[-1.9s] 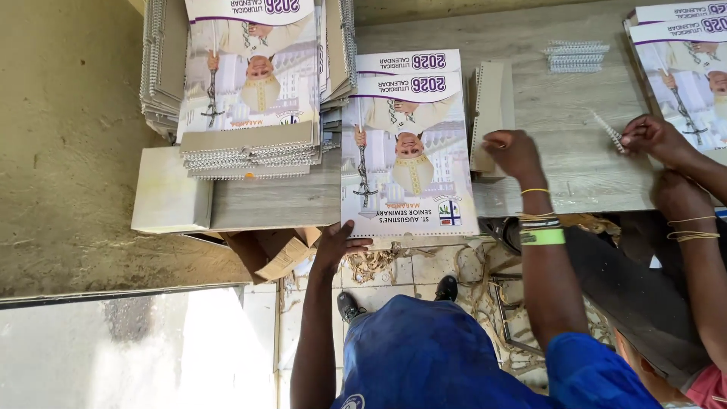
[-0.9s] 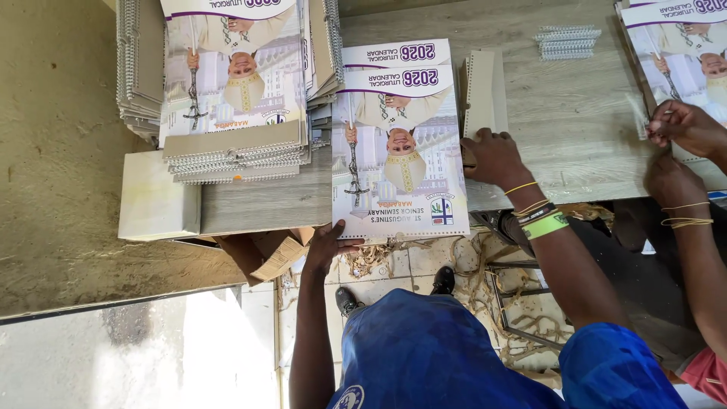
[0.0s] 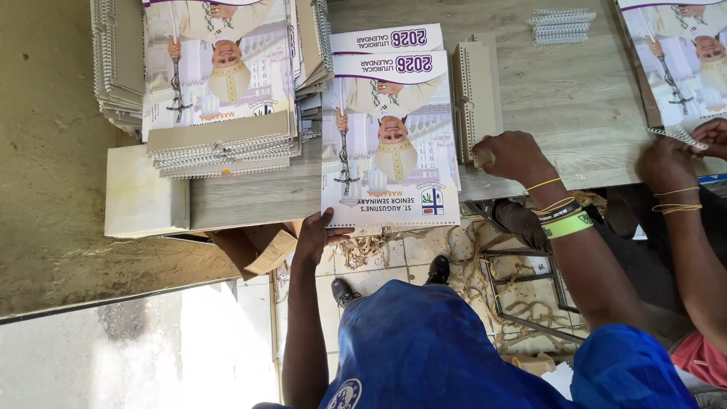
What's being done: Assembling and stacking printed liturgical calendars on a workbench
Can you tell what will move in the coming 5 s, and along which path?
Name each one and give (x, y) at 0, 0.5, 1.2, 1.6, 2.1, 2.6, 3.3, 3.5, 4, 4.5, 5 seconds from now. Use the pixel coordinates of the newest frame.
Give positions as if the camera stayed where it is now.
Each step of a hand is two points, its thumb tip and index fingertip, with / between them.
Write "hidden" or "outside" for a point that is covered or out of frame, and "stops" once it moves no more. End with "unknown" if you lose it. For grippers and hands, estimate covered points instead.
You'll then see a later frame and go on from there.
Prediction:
2026 liturgical calendar: (390, 139) (395, 138) (399, 134) (394, 133) (396, 133) (392, 134) (394, 133) (393, 132) (395, 135) (398, 134) (402, 130)
punched grey cardboard strip: (480, 98) (492, 109) (412, 199) (404, 209) (403, 208) (401, 209) (402, 207) (403, 206) (406, 208) (411, 208) (418, 203)
bunch of white wire binding coils: hidden hidden hidden hidden hidden (563, 28) (548, 102) (573, 76) (544, 103) stops
white wire binding coil: hidden hidden hidden hidden hidden hidden hidden hidden hidden (517, 102) (376, 231)
left hand: (332, 207)/(340, 212) (342, 207)/(351, 211) (336, 208)/(350, 213) (337, 213)/(349, 218) (336, 216)/(347, 220) (334, 218)/(341, 220) (336, 216)/(346, 219) (338, 216)/(348, 220) (340, 221)/(350, 223) (345, 221)/(354, 223) (351, 217)/(362, 220)
right hand: (485, 165)/(476, 152) (516, 145)/(506, 129) (481, 198)/(473, 192) (469, 205)/(462, 198) (501, 167)/(494, 164) (552, 53)/(553, 34) (544, 96)/(542, 87) (572, 74)/(574, 71) (552, 94)/(560, 101) (517, 120)/(520, 121) (400, 229)/(391, 222)

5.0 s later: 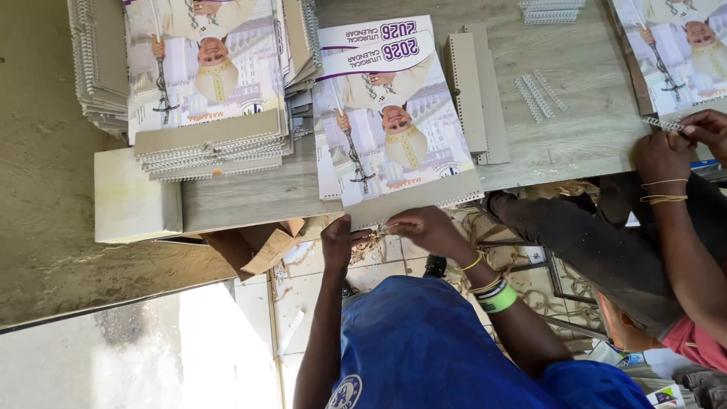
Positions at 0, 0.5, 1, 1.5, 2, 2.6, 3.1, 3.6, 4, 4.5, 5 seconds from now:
punched grey cardboard strip: (413, 200) (415, 201) (412, 202) (415, 200) (414, 201) (410, 203) (403, 210) (391, 215) (394, 215) stops
white wire binding coil: (373, 229) (360, 234) (363, 227) (375, 226) (379, 224) (375, 223) (367, 226) (354, 229) (356, 231) (360, 227) (361, 226)
white wire binding coil: hidden hidden hidden hidden hidden hidden (554, 86) (480, 139) (425, 227) (432, 227) (433, 222)
left hand: (347, 216)/(358, 218) (348, 217)/(360, 218) (362, 225)/(361, 218) (363, 226)/(363, 223) (367, 226)/(367, 228) (366, 221)/(381, 215) (373, 219)/(378, 226) (368, 224)/(378, 225) (388, 216)/(397, 222) (410, 226)/(404, 224) (414, 225)/(406, 216)
right hand: (397, 227)/(387, 220) (366, 228)/(368, 226) (358, 237)/(370, 242) (378, 218)/(382, 226) (405, 207)/(410, 218) (399, 210)/(391, 238) (553, 81)/(556, 73) (490, 145)/(477, 136) (420, 226)/(416, 222) (413, 229)/(427, 255) (429, 212)/(432, 225)

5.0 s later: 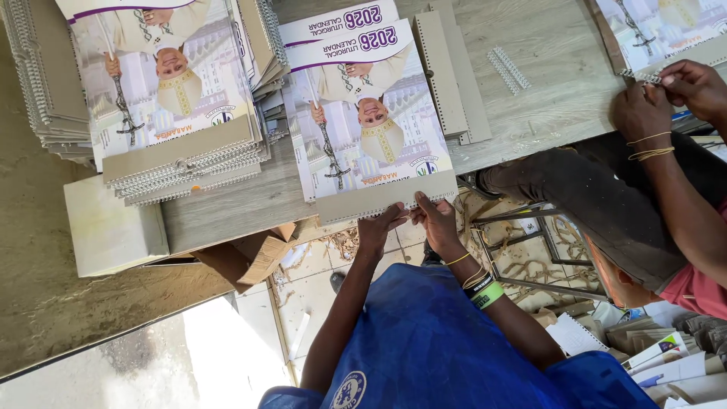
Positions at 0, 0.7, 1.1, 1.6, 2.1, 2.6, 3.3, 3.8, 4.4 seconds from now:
2026 liturgical calendar: (370, 120) (364, 112) (362, 108) (339, 44) (66, 10) (144, 65) (152, 70) stops
punched grey cardboard strip: (386, 198) (376, 190) (374, 187) (362, 173) (137, 143) (164, 146) (171, 149) stops
second 2026 liturgical calendar: hidden hidden hidden hidden (330, 98) (330, 98) (349, 98) stops
white wire binding coil: (351, 217) (340, 210) (339, 208) (311, 200) (84, 183) (122, 171) hidden hidden hidden
white wire binding coil: (423, 203) (410, 197) (410, 192) (410, 180) (215, 142) (213, 145) hidden hidden hidden
left hand: (403, 209)/(394, 201) (393, 198)/(391, 203) (382, 196)/(387, 204) (322, 187)/(326, 210) (120, 165)/(121, 196) (134, 156)/(147, 178) (392, 171)/(385, 172) (385, 171)/(383, 173) (376, 164)/(377, 164)
right hand: (417, 194)/(422, 206) (433, 188)/(433, 191) (420, 180)/(420, 198) (417, 167)/(402, 200) (212, 126)/(216, 164) (238, 160)/(237, 162) (390, 218)/(384, 219) (409, 191)/(403, 192) (415, 179)/(406, 173)

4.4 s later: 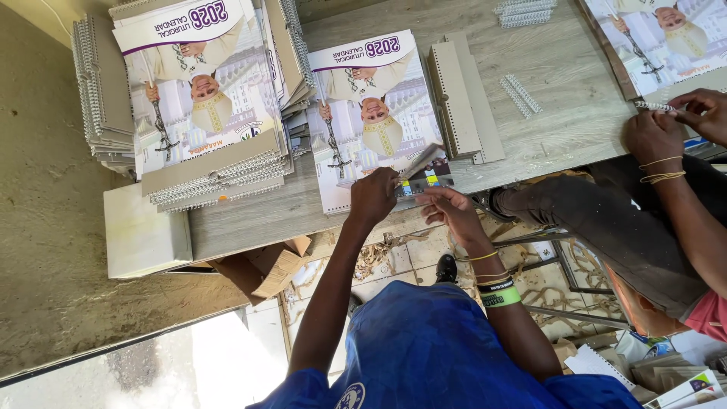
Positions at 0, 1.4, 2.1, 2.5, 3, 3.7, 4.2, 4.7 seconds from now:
left hand: (396, 181)/(395, 182) (383, 179)/(392, 171) (398, 178)/(398, 172) (397, 179)/(397, 173) (397, 178)/(397, 173) (361, 168)/(365, 170) (386, 173)/(384, 167) (390, 176)/(388, 166)
right hand: (432, 196)/(424, 191) (409, 166)/(418, 173) (400, 176)/(404, 167) (400, 175)/(404, 168) (402, 175)/(403, 174) (420, 179)/(420, 188) (384, 172)/(393, 168) (393, 173)/(394, 176)

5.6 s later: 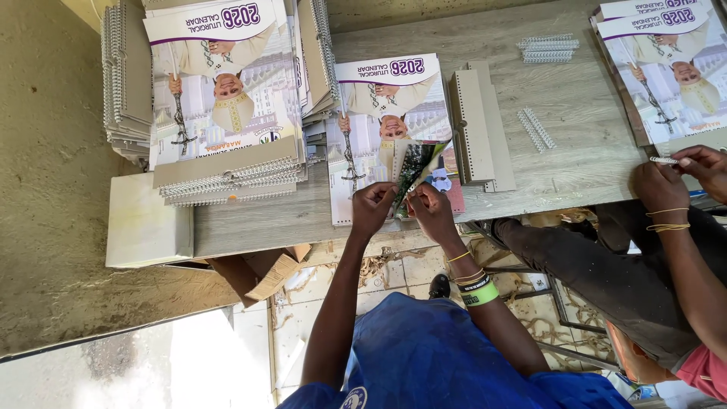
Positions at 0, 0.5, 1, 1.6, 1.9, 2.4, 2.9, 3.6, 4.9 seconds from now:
second 2026 liturgical calendar: (393, 137) (395, 139) (395, 137) (395, 138) (394, 138) (396, 111) (434, 180) (429, 128) (402, 163)
left hand: (395, 188)/(397, 184) (383, 182)/(386, 180) (372, 185)/(374, 182) (378, 185)/(380, 182) (389, 190)/(382, 181) (388, 181)/(384, 187) (386, 187)/(379, 194) (372, 177)/(369, 191) (356, 227)/(361, 231)
right hand: (408, 194)/(407, 199) (415, 205)/(403, 186) (439, 196)/(454, 182) (444, 191)/(451, 184) (414, 201)/(414, 197) (472, 168)/(429, 167) (488, 193)/(484, 192) (474, 187)/(467, 191) (484, 178)/(477, 171)

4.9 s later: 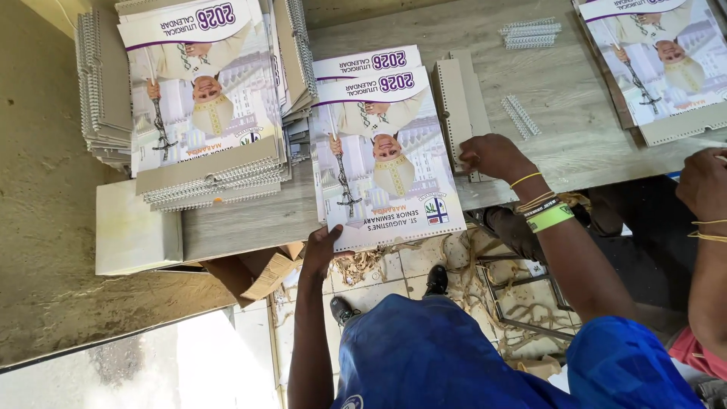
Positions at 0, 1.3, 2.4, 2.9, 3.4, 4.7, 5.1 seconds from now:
second 2026 liturgical calendar: (385, 157) (388, 151) (386, 152) (388, 150) (386, 149) (399, 140) (398, 140)
second punched grey cardboard strip: (457, 114) (396, 224) (399, 223) (402, 220) (399, 219) (412, 210) (411, 210)
white wire binding coils: hidden hidden hidden (537, 78) (525, 92) stops
white wire binding coil: hidden hidden hidden hidden (556, 118) (367, 236) (368, 232)
left hand: (342, 223)/(347, 227) (337, 237)/(342, 237) (338, 242)/(340, 240) (340, 240)/(340, 239) (338, 240)/(338, 238) (355, 229)/(359, 224) (364, 237)/(360, 222)
right hand: (468, 167)/(462, 161) (465, 217)/(459, 211) (527, 114)/(538, 110) (539, 81)/(539, 78) (563, 124)/(556, 113) (376, 239)/(364, 239) (373, 240)/(365, 241)

